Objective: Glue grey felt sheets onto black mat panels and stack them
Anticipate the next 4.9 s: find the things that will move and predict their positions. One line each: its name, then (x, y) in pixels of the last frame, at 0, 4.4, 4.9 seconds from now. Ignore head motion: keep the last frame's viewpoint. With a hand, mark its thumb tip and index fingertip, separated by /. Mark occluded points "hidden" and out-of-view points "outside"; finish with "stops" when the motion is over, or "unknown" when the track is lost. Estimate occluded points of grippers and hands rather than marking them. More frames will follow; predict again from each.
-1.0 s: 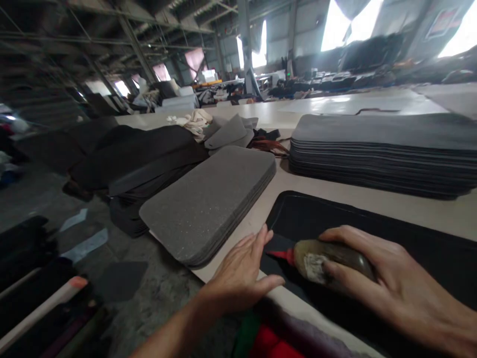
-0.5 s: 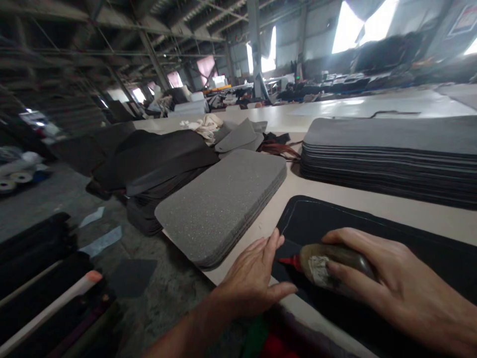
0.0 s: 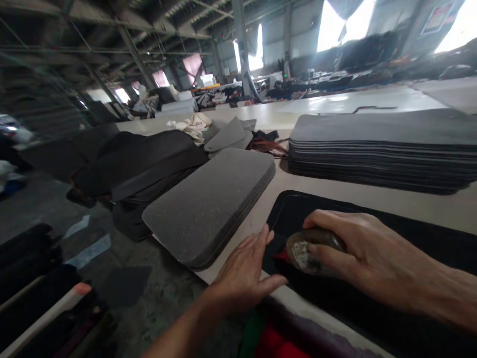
glue bottle with red nozzle: (313, 251) outside hidden

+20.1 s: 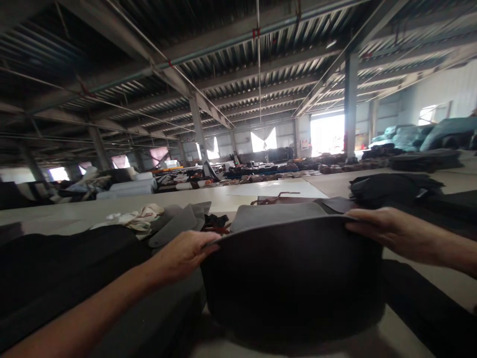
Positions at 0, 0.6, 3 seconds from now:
left hand: (220, 243)/(224, 253) (238, 217)/(243, 214) unknown
right hand: (350, 224)/(337, 224) (321, 209)/(308, 206) outside

